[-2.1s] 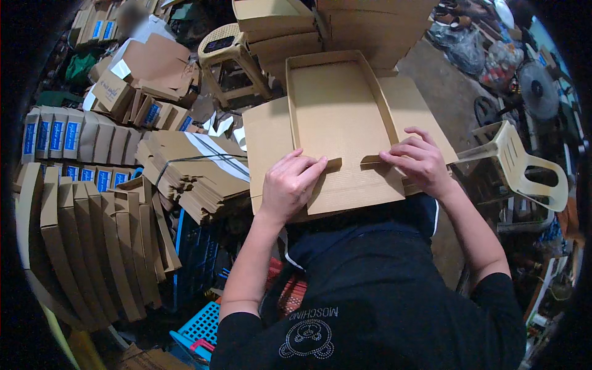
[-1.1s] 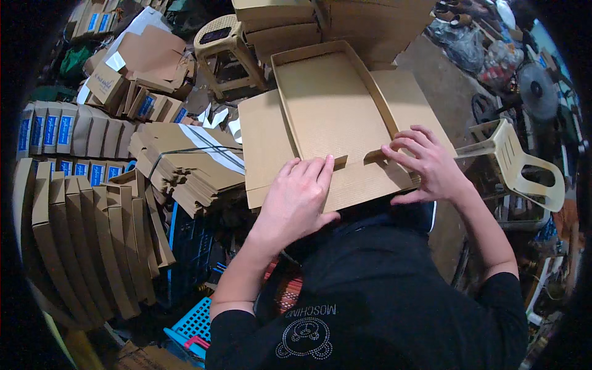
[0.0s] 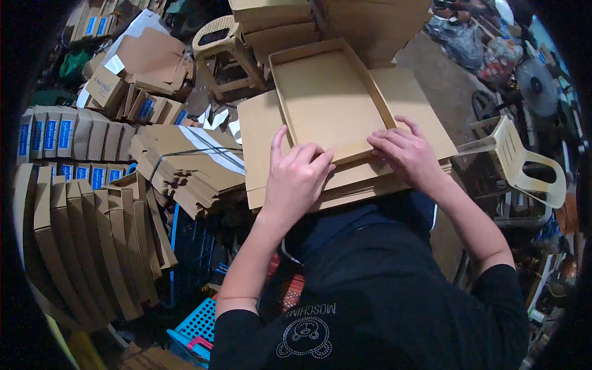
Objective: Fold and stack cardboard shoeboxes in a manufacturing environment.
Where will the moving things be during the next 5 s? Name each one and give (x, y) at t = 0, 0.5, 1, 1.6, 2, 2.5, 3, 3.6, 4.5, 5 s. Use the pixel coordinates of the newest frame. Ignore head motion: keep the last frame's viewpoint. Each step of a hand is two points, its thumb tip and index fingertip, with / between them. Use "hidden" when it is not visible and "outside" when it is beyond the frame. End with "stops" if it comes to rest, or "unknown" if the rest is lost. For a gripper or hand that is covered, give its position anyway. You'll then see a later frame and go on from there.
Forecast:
brown cardboard shoebox lid: (328, 102) (328, 104) (326, 102) (328, 102) (330, 103) (333, 122) (334, 119) (323, 148) hidden hidden
left hand: (333, 162)/(330, 157) (331, 165)/(326, 161) (331, 166)/(325, 162) (333, 164)/(322, 162) (324, 172)/(315, 165) (345, 203)/(340, 185) (365, 205)/(344, 188) (338, 237)/(292, 204) (343, 138)/(320, 107) (353, 147)/(334, 116)
right hand: (378, 152)/(374, 140) (371, 154)/(368, 147) (363, 158)/(360, 150) (383, 150)/(382, 146) (386, 155)/(386, 143) (382, 176)/(379, 127) (400, 146)/(401, 115) (413, 134)/(419, 89) unknown

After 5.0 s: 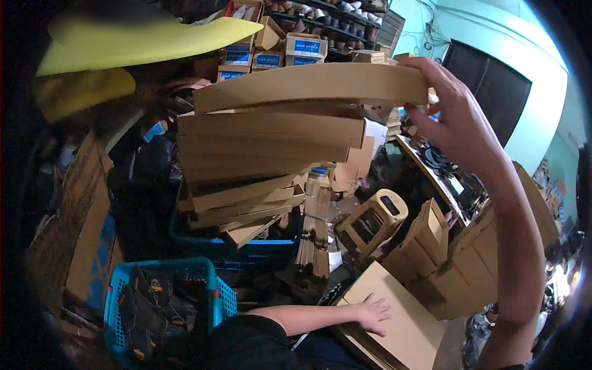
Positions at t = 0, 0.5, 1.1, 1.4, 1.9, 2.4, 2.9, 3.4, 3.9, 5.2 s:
brown cardboard shoebox lid: (314, 87) (382, 132) stops
brown cardboard shoebox lid: (398, 316) (398, 316) (398, 316) (398, 316) (398, 316) (402, 330) (433, 329) (427, 250) (408, 319) (424, 324)
right hand: (413, 106)/(406, 68) (358, 134)/(367, 51) (343, 156)/(354, 75) (346, 164)/(368, 79) (398, 328)/(421, 302) (370, 367)/(389, 349) (444, 363)/(452, 347) (452, 348)/(472, 335) (412, 365)/(418, 354) (439, 360)/(440, 355)

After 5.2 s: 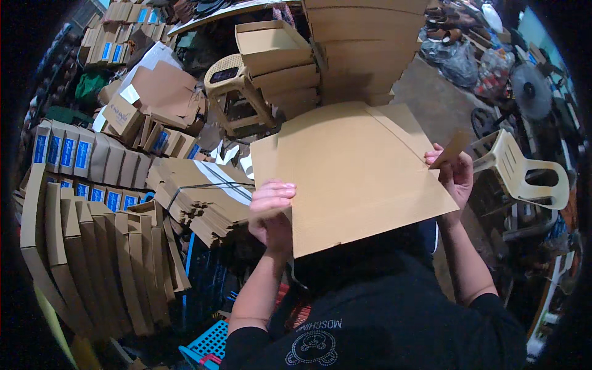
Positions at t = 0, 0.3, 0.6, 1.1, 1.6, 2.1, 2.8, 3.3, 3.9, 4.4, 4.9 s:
brown cardboard shoebox lid: (356, 176) (351, 165) (352, 166) (341, 155) (340, 150) (336, 140) (340, 143) (345, 151) (336, 170) (336, 181) (339, 165)
left hand: (276, 212)/(283, 196) (260, 182)/(261, 174) (291, 185)/(287, 175) (327, 208)/(337, 196) (340, 238)/(335, 197) (336, 188)/(333, 186) (341, 200)/(332, 198) (368, 229)/(359, 211) (346, 253)/(358, 210) (281, 193)/(279, 172) (293, 228)/(295, 205)
right hand: (443, 164)/(436, 152) (432, 161)/(443, 137) (428, 161)/(432, 140) (400, 203)/(384, 183) (394, 223)/(385, 185) (379, 174)/(387, 173) (376, 193)/(384, 187) (370, 242)/(372, 217) (381, 208)/(366, 181) (380, 235)/(379, 221) (407, 199)/(396, 175)

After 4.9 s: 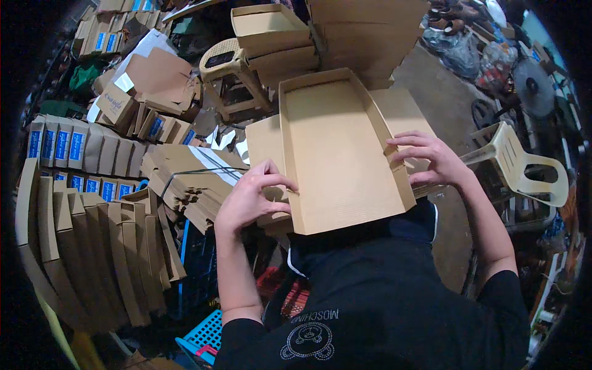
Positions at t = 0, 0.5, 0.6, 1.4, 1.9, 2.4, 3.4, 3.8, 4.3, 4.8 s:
brown cardboard shoebox lid: (338, 148) (342, 146) (341, 147) (335, 140) (335, 135) (333, 130) (331, 127) (330, 122) stops
left hand: (289, 212)/(292, 189) (309, 219)/(318, 207) (310, 220)/(319, 211) (311, 190)/(311, 185) (316, 186)/(316, 180) (316, 178)/(308, 174) (327, 218)/(320, 171) (326, 184)/(322, 177) (325, 165)/(316, 155) (324, 176)/(318, 175)
right hand: (406, 185)/(396, 160) (416, 197)/(397, 186) (414, 186)/(397, 178) (400, 198)/(390, 191) (368, 180)/(372, 170) (393, 174)/(371, 158) (377, 206)/(368, 166) (373, 178)/(370, 170) (361, 167)/(366, 154) (370, 169)/(370, 165)

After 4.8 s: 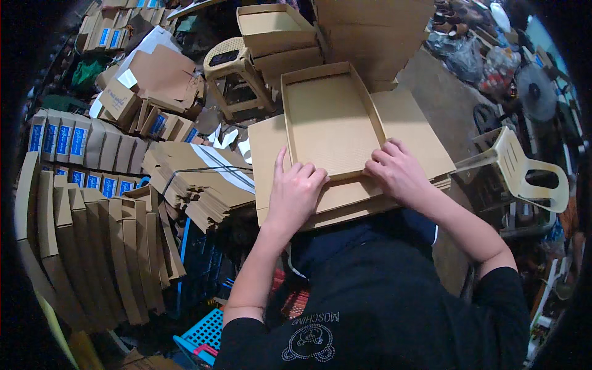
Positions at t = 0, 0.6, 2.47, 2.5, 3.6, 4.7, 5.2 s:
brown cardboard shoebox lid: (331, 122) (328, 123) (41, 249) (41, 250) hidden hidden hidden
brown cardboard shoebox lid blank: (409, 122) (409, 122) (409, 122) (409, 122) (409, 122) (317, 119) (367, 163)
left hand: (326, 176)/(320, 175) (329, 182)/(315, 180) (328, 150)/(315, 133) (328, 150)/(315, 133) (344, 212)/(325, 160) (247, 155)/(214, 122) (307, 186)/(317, 159)

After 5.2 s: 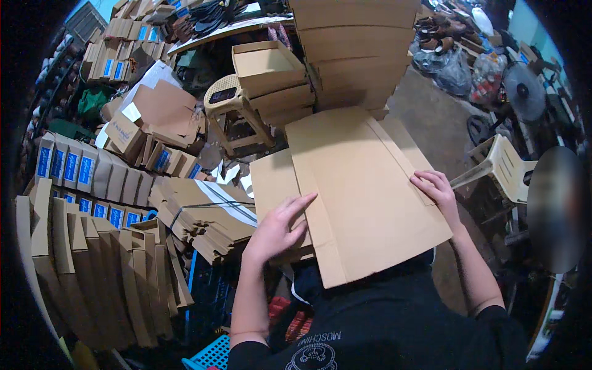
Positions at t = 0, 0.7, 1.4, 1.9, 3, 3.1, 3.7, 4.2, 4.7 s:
brown cardboard shoebox lid blank: (361, 192) (357, 191) (352, 182) (348, 182) (342, 161) (343, 164) (339, 158) stops
left hand: (306, 218)/(314, 193) (304, 225)/(313, 207) (296, 212)/(304, 201) (300, 210)/(304, 198) (330, 236)/(327, 208) (329, 234)/(327, 214) (334, 203)/(329, 199) (342, 217)/(336, 215) (340, 222)/(334, 216)
right hand: (419, 196)/(411, 178) (420, 208)/(412, 194) (423, 194)/(421, 184) (416, 180)/(412, 170) (386, 226)/(382, 196) (388, 222)/(385, 202) (377, 194)/(383, 190) (382, 213)/(379, 205) (367, 222)/(355, 195)

